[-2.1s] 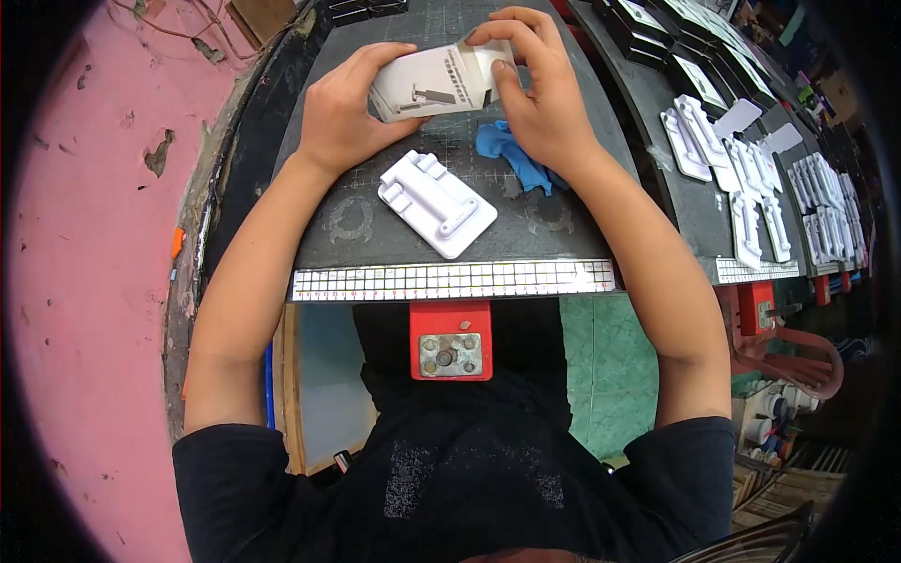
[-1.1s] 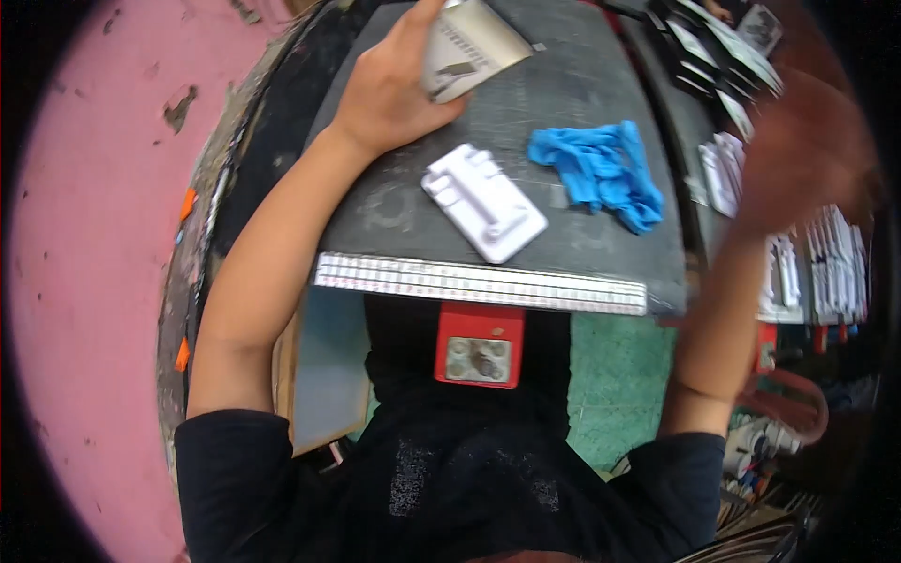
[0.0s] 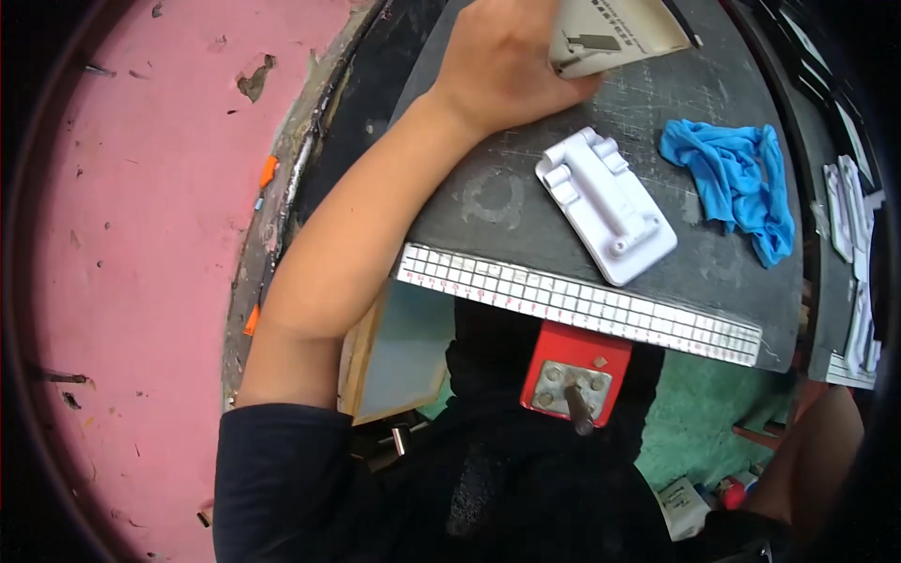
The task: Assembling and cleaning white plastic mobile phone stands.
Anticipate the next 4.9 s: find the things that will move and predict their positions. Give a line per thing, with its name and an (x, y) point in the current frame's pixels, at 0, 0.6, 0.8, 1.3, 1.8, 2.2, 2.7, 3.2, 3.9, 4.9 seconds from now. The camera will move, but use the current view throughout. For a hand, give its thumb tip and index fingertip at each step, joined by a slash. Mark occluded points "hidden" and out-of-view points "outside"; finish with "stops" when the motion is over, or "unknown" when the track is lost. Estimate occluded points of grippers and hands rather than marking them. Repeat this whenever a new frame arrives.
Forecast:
small printed cardboard box: (612, 31) outside outside outside outside (750, 43) (754, 25) (784, 46) (777, 59) outside
white folding phone stand: (605, 207) (598, 203) (613, 200) (667, 32) (691, 37) (678, 45) (631, 21) hidden hidden hidden
left hand: (586, 55)/outside (538, 48)/outside (547, 54)/outside (581, 77)/outside (569, 75)/outside (574, 87)/outside (587, 84)/outside (594, 93)/outside (591, 91)/outside outside
right hand: (678, 228)/(682, 202) (594, 220)/(575, 143) (599, 215)/(573, 130) (696, 18)/(693, 7) (725, 17)/(716, 27) (679, 32)/(706, 29) (639, 79)/(637, 39) (639, 67)/(635, 9) (640, 63)/(629, 23) (637, 471)/(630, 429)

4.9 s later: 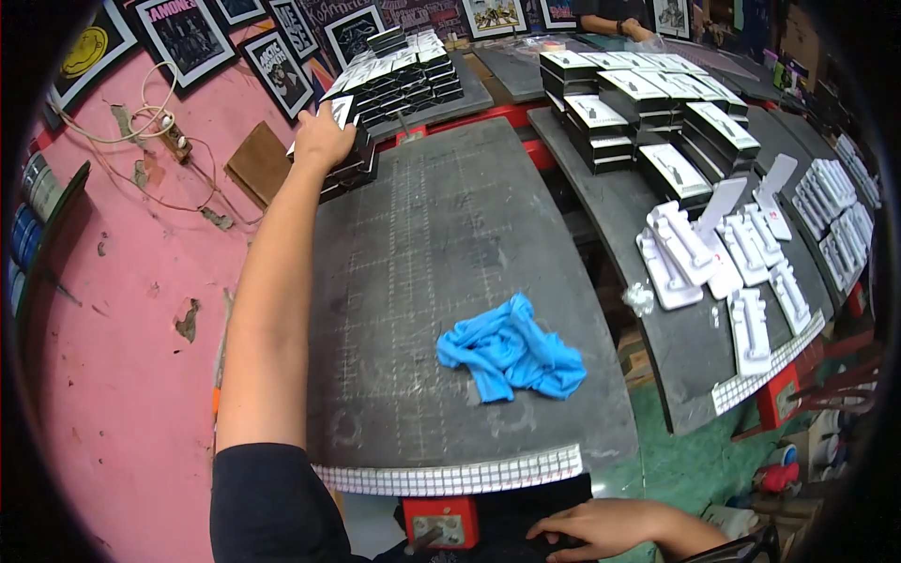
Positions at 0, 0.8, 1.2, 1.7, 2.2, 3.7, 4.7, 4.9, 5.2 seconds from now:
small printed cardboard box: (338, 115) (343, 119) (343, 120) (333, 120) (324, 128) stops
left hand: (351, 122)/(324, 101) (351, 129)/(342, 113) (359, 133)/(347, 113) (354, 145)/(349, 118) (364, 184)/(369, 171) (742, 309)/(748, 296) (771, 335)/(789, 295) stops
right hand: (550, 562)/(532, 536) (532, 519)/(528, 497) (524, 508)/(515, 486) (523, 502)/(515, 482) (525, 499)/(517, 477) (522, 472)/(519, 466) (858, 255)/(867, 243) (847, 259)/(851, 246) (850, 260)/(851, 249)

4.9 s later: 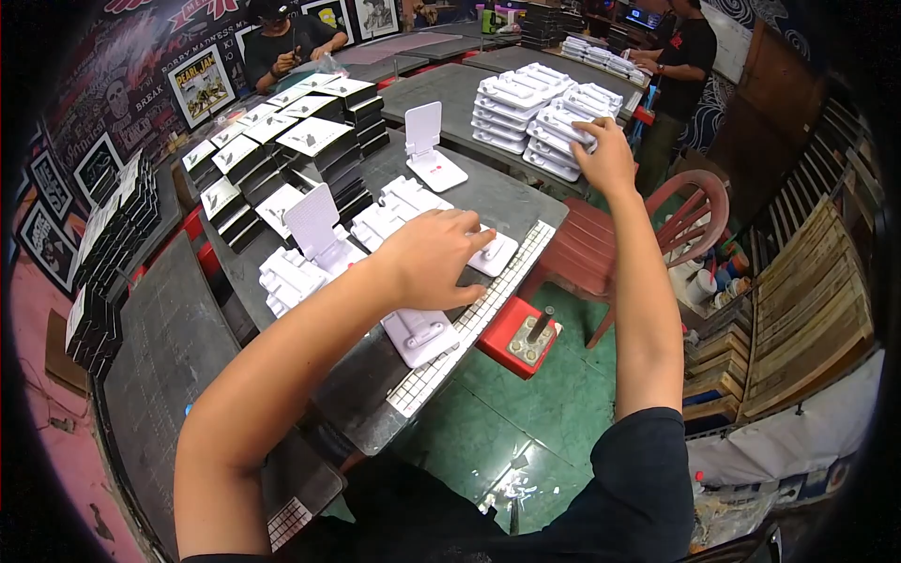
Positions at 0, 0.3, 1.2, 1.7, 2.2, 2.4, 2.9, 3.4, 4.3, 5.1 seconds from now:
white folding phone stand: (567, 122) (564, 124) (571, 110) (252, 344) (150, 482) (145, 483) (152, 450) (154, 455) (152, 470) (201, 504)
blue cloth: (189, 410) (189, 410) (189, 410) (189, 410) (189, 410) (189, 410) (189, 410) (189, 410) (189, 410) (203, 441)
left hand: (476, 290)/(485, 234) (478, 291)/(486, 236) (482, 284)/(496, 231) (326, 256)/(340, 205) (159, 480)/(139, 452) (153, 488)/(139, 465) (149, 455)/(143, 439) (130, 459)/(125, 434) (115, 463)/(109, 430) (217, 536)/(188, 488)
right hand: (576, 145)/(577, 130) (580, 144)/(576, 133) (595, 135)/(592, 122) (463, 294)/(422, 262) (184, 496)/(151, 496) (170, 504)/(138, 504) (166, 470)/(134, 418) (180, 484)/(161, 445) (189, 493)/(169, 471) (204, 460)/(184, 438)

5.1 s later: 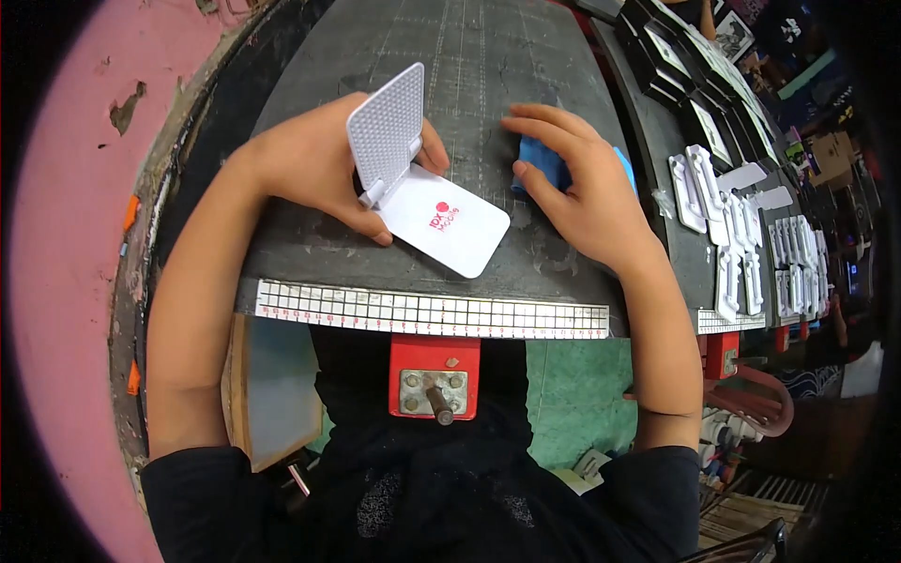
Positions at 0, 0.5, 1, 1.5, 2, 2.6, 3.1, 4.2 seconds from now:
white folding phone stand: (418, 194) (417, 214) (406, 215) (406, 217) (408, 216) (409, 214) (418, 215) (412, 222)
blue cloth: (563, 165) (533, 186) (487, 217) (488, 222) (495, 220) (494, 216) (552, 181) (549, 147)
left hand: (380, 243)/(435, 165) (367, 257)/(434, 189) (366, 255)/(433, 182) (363, 247)/(429, 183) (374, 253)/(436, 187) (360, 252)/(440, 181) (370, 246)/(428, 180) (374, 263)/(425, 187)
right hand: (515, 171)/(513, 129) (511, 191)/(490, 164) (465, 239)/(440, 218) (467, 241)/(448, 221) (474, 238)/(468, 225) (466, 227)/(456, 208) (512, 180)/(492, 129) (451, 245)/(436, 195)

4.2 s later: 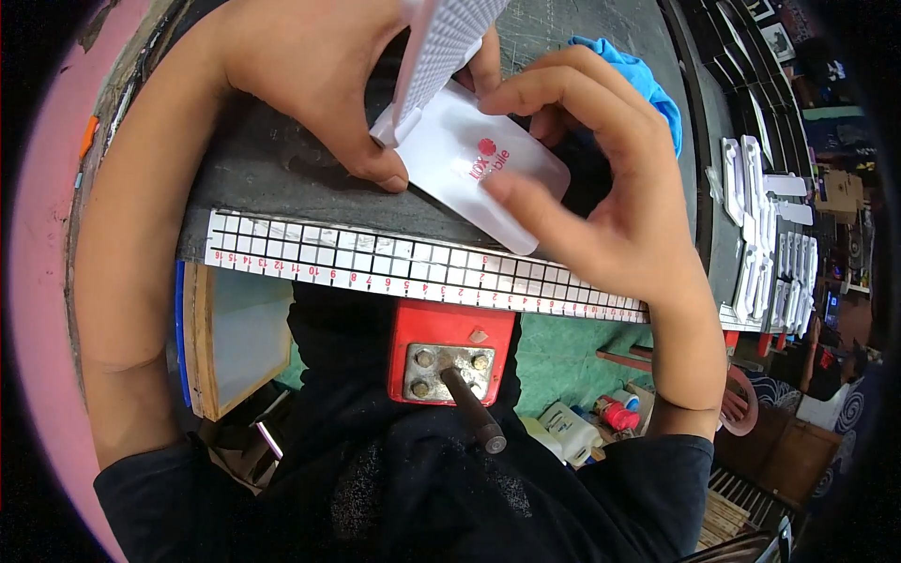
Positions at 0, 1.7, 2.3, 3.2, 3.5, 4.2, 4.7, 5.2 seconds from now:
left hand: (386, 190)/(480, 91) (369, 202)/(471, 117) (382, 195)/(481, 113) (383, 195)/(495, 94) (383, 209)/(490, 104) (388, 198)/(481, 111) (387, 207)/(495, 107) (389, 201)/(545, 90)
right hand: (501, 178)/(497, 105) (518, 155)/(517, 139) (523, 166)/(524, 147) (540, 174)/(531, 158) (540, 176)/(532, 159) (535, 171)/(533, 154) (518, 149)/(510, 131) (510, 180)/(479, 144)

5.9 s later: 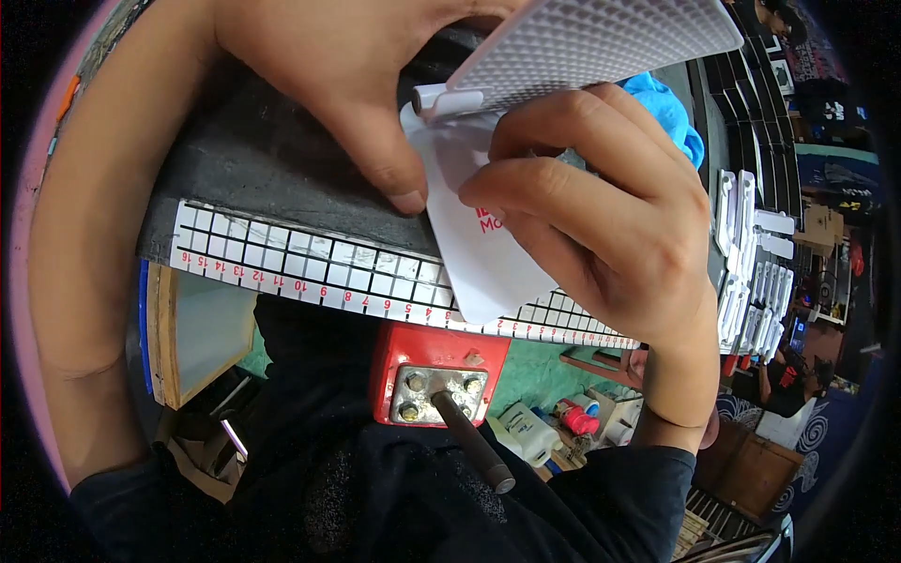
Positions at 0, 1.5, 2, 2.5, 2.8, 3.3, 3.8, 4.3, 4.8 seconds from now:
white folding phone stand: (479, 158) hidden hidden hidden (481, 169) (420, 149) (427, 135) (463, 135) (488, 154)
blue cloth: (662, 115) (662, 115) (662, 115) (662, 115) (662, 115) (662, 115) (662, 115) (662, 115) (632, 132)
right hand: (515, 212)/(500, 186) (530, 198)/(508, 185) (532, 194)/(516, 184) (534, 191)/(518, 182) (534, 188)/(519, 177) (508, 220)/(506, 178) (552, 222)/(551, 200) (540, 240)/(535, 220) (603, 142)/(606, 98)

